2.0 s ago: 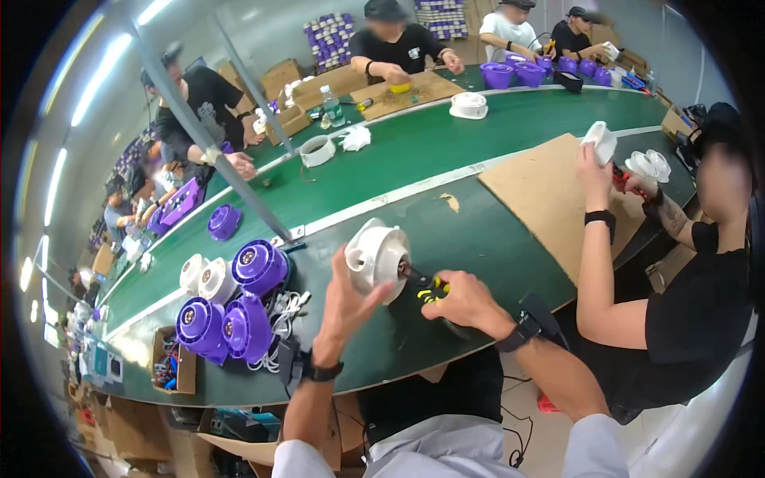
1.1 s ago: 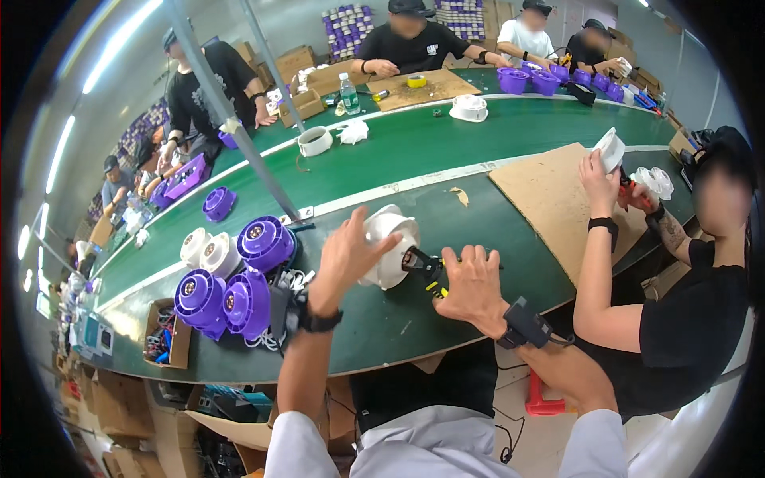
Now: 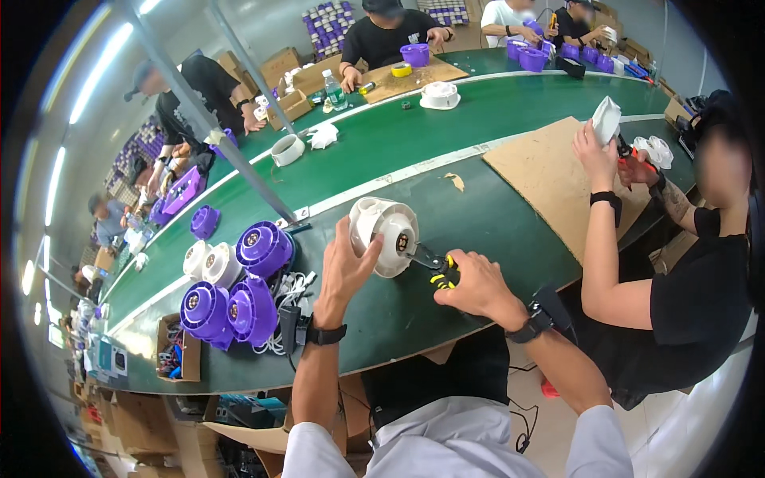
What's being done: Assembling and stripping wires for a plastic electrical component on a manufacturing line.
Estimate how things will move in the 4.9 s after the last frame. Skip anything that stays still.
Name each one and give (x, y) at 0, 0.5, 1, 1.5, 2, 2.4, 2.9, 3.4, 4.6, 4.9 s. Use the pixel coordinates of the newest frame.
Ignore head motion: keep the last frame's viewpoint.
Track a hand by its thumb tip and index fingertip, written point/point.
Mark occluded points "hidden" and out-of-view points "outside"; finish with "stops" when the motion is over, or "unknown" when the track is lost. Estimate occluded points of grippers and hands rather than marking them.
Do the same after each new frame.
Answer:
white plastic fan housing: (385, 235) (387, 240) (398, 239) (389, 238) (390, 235) (381, 249) (383, 244) (390, 235) (401, 228) (383, 226)
black and yellow pliers: (442, 269) (431, 263) (444, 283) (435, 260) (440, 264) (428, 270) (428, 277) (435, 268) stops
small copper motor coil: (402, 241) (407, 253) (408, 251) (409, 248) (413, 248) (403, 261) (404, 255) (412, 247) (418, 252) (401, 234)
left hand: (379, 237)/(353, 215) (390, 239)/(364, 217) (396, 265)/(359, 231) (395, 224)/(364, 219) (394, 244)/(364, 224) (387, 234)/(361, 229) (385, 234)/(363, 215) (391, 259)/(363, 241) (404, 242)/(368, 214) (382, 227)/(356, 211)
right hand: (443, 291)/(453, 256) (444, 283)/(449, 257) (442, 301)/(450, 286) (446, 277)/(455, 255) (442, 285)/(453, 265) (444, 286)/(451, 261) (433, 296)/(442, 284) (438, 291)/(452, 281) (445, 287)/(460, 270) (437, 290)/(453, 268)

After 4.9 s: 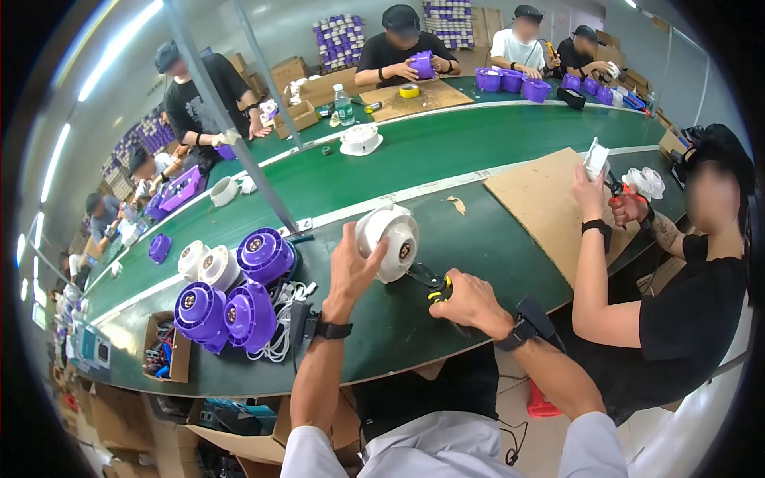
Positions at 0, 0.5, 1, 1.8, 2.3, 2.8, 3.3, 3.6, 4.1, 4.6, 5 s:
white plastic fan housing: (388, 241) (389, 249) (392, 251) (375, 267) (392, 250) (386, 265) (399, 266) (456, 335) (491, 360) (427, 284) (389, 252)
black and yellow pliers: (439, 287) (432, 276) (433, 274) (421, 281) (432, 280) (432, 272) (448, 299) (453, 304) (462, 313) (471, 323) (444, 298)
small copper motor coil: (405, 251) (410, 261) (413, 264) (397, 274) (410, 258) (412, 270) hidden hidden hidden hidden (416, 270)
left hand: (388, 242)/(362, 225) (389, 256)/(364, 242) (392, 249)/(365, 236) (392, 249)/(364, 241) (385, 243)/(362, 222) (403, 236)/(373, 230) (406, 307)/(385, 261) (464, 397)/(428, 364) (483, 423)/(445, 390) (423, 339)/(396, 299) (386, 285)/(367, 263)
right hand: (437, 306)/(452, 286) (439, 292)/(451, 271) (442, 295)/(450, 271) (442, 298)/(445, 275) (442, 299)/(454, 280) (455, 292)/(453, 271) (452, 316)/(460, 287) (473, 352)/(475, 318) (489, 368)/(492, 328) (461, 346)/(471, 308) (443, 319)/(460, 293)

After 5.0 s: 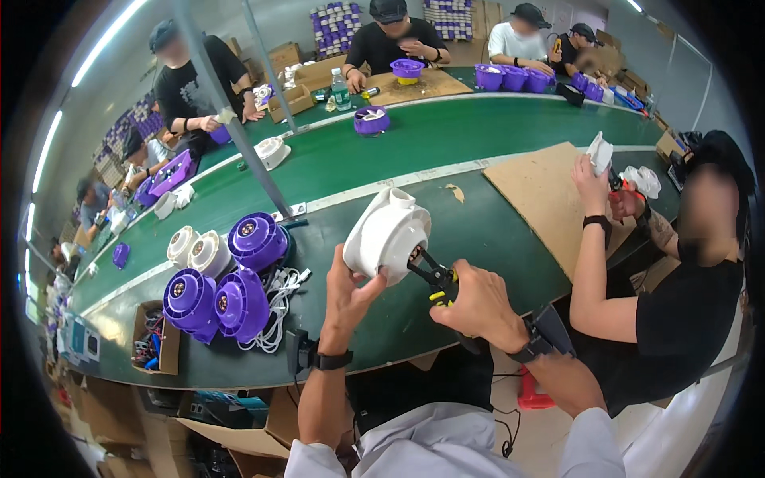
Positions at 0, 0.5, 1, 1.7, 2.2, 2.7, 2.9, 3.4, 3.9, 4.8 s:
white plastic fan housing: (388, 235) (393, 249) (371, 246) (349, 257) (357, 262) (369, 264) (375, 266) (381, 262) (377, 261) (384, 260)
black and yellow pliers: (443, 283) (436, 282) (461, 287) (481, 254) (459, 275) (423, 284) (427, 282) (430, 281) (438, 295) (423, 266)
small copper motor coil: (416, 255) (410, 263) (386, 253) (345, 247) (356, 251) (383, 264) (399, 270) (404, 270) (391, 266) (403, 263)
left hand: (386, 269)/(365, 247) (383, 267)/(367, 248) (369, 263)/(356, 242) (319, 259)/(330, 274) (332, 262)/(339, 262) (353, 264)/(338, 265) (371, 273)/(345, 267) (376, 262)/(351, 253) (366, 253)/(343, 249) (380, 244)/(353, 241)
right hand: (443, 305)/(460, 279) (447, 302)/(459, 280) (463, 311)/(477, 296) (462, 267)/(470, 249) (447, 301)/(453, 271) (427, 307)/(434, 267) (433, 308)/(443, 268) (443, 300)/(450, 267) (448, 314)/(458, 289) (455, 276)/(450, 248)

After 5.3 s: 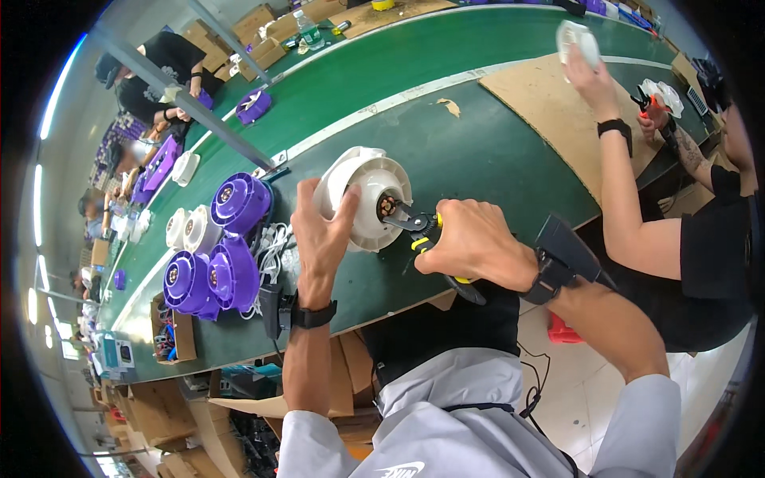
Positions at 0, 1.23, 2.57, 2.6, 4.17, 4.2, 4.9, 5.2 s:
white plastic fan housing: (366, 198) (363, 213) (368, 203) (369, 200) (372, 190) (373, 191) (381, 185) (365, 194)
black and yellow pliers: (426, 229) (409, 203) (433, 216) (433, 215) (424, 224) (425, 226) (429, 236) (419, 279)
small copper motor coil: (387, 208) (379, 209) (401, 208) (402, 207) (397, 204) (398, 205) (402, 202) (387, 204)
left hand: (356, 188)/(330, 185) (344, 183)/(333, 187) (372, 216)/(349, 198) (372, 215)/(349, 197) (369, 182)/(344, 179) (369, 180)/(344, 178) (368, 171)/(347, 162) (353, 169)/(335, 160)
right hand: (437, 256)/(454, 240) (446, 211)/(427, 172) (458, 229)/(465, 206) (457, 229)/(465, 207) (446, 245)/(463, 230) (442, 249)/(460, 238) (425, 263)/(440, 268) (429, 289)/(455, 271)

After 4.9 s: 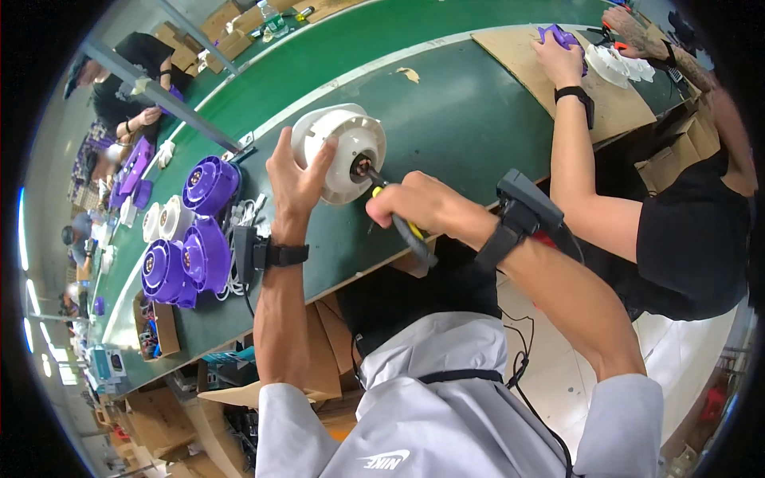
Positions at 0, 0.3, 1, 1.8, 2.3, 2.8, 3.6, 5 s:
white plastic fan housing: (339, 152) (325, 162) (324, 162) (327, 160) (331, 157) (308, 153) (320, 167) (314, 159)
black and yellow pliers: (388, 195) (383, 239) (382, 195) (386, 191) (387, 177) (407, 212) (377, 197) (398, 213)
small copper motor coil: (361, 166) (347, 170) (353, 175) (357, 173) (361, 170) (331, 160) (349, 177) (341, 169)
left hand: (326, 137)/(306, 133) (312, 137)/(295, 133) (319, 162)/(299, 161) (326, 164)/(302, 165) (328, 155)/(305, 157) (295, 148)/(283, 150) (314, 176)/(292, 173) (302, 158)/(286, 158)
right hand: (387, 220)/(403, 226) (393, 247)/(419, 229) (377, 217)/(396, 225) (390, 216)/(410, 219) (405, 199)/(415, 176) (406, 237)/(426, 237) (378, 218)/(404, 218) (396, 236)/(413, 236)

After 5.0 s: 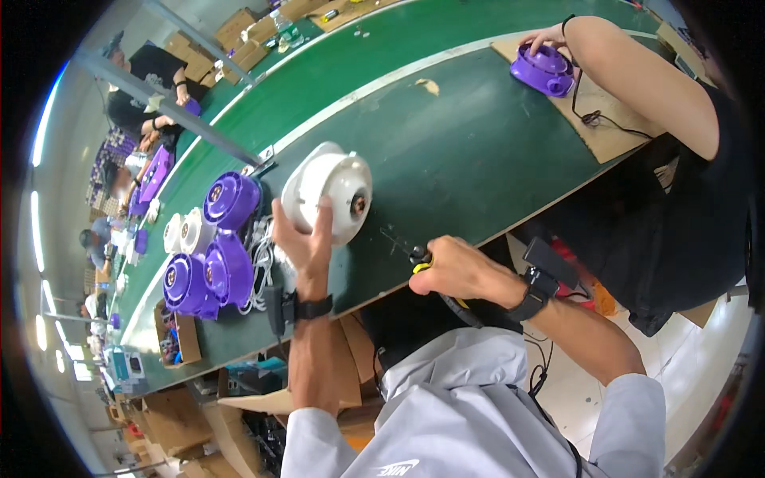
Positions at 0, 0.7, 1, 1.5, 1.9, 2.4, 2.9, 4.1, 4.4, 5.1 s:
white plastic fan housing: (329, 194) (337, 211) (338, 215) (338, 208) (325, 203) (335, 207) (337, 208) (355, 197) (350, 198) (337, 199)
black and yellow pliers: (421, 257) (398, 250) (399, 249) (398, 241) (409, 257) (404, 226) (397, 228) (412, 240) (409, 233) (439, 254)
small copper motor coil: (359, 204) (367, 224) (372, 227) (369, 223) (353, 212) (361, 217) (369, 213) (384, 213) (381, 214) (402, 224)
left hand: (315, 194)/(298, 191) (325, 229)/(300, 213) (336, 235)/(303, 218) (335, 220)/(308, 213) (322, 212)/(298, 207) (317, 211)/(305, 202) (334, 210)/(313, 205) (355, 202)/(332, 198) (352, 199)/(329, 195) (317, 199)/(308, 193)
right hand: (418, 284)/(436, 281) (400, 272)/(428, 272) (398, 274)/(427, 273) (412, 262)/(430, 242) (414, 274)/(431, 260) (420, 249)/(430, 220) (423, 247)/(433, 221) (413, 261)/(433, 255) (422, 253)/(443, 233) (441, 275)/(457, 249)

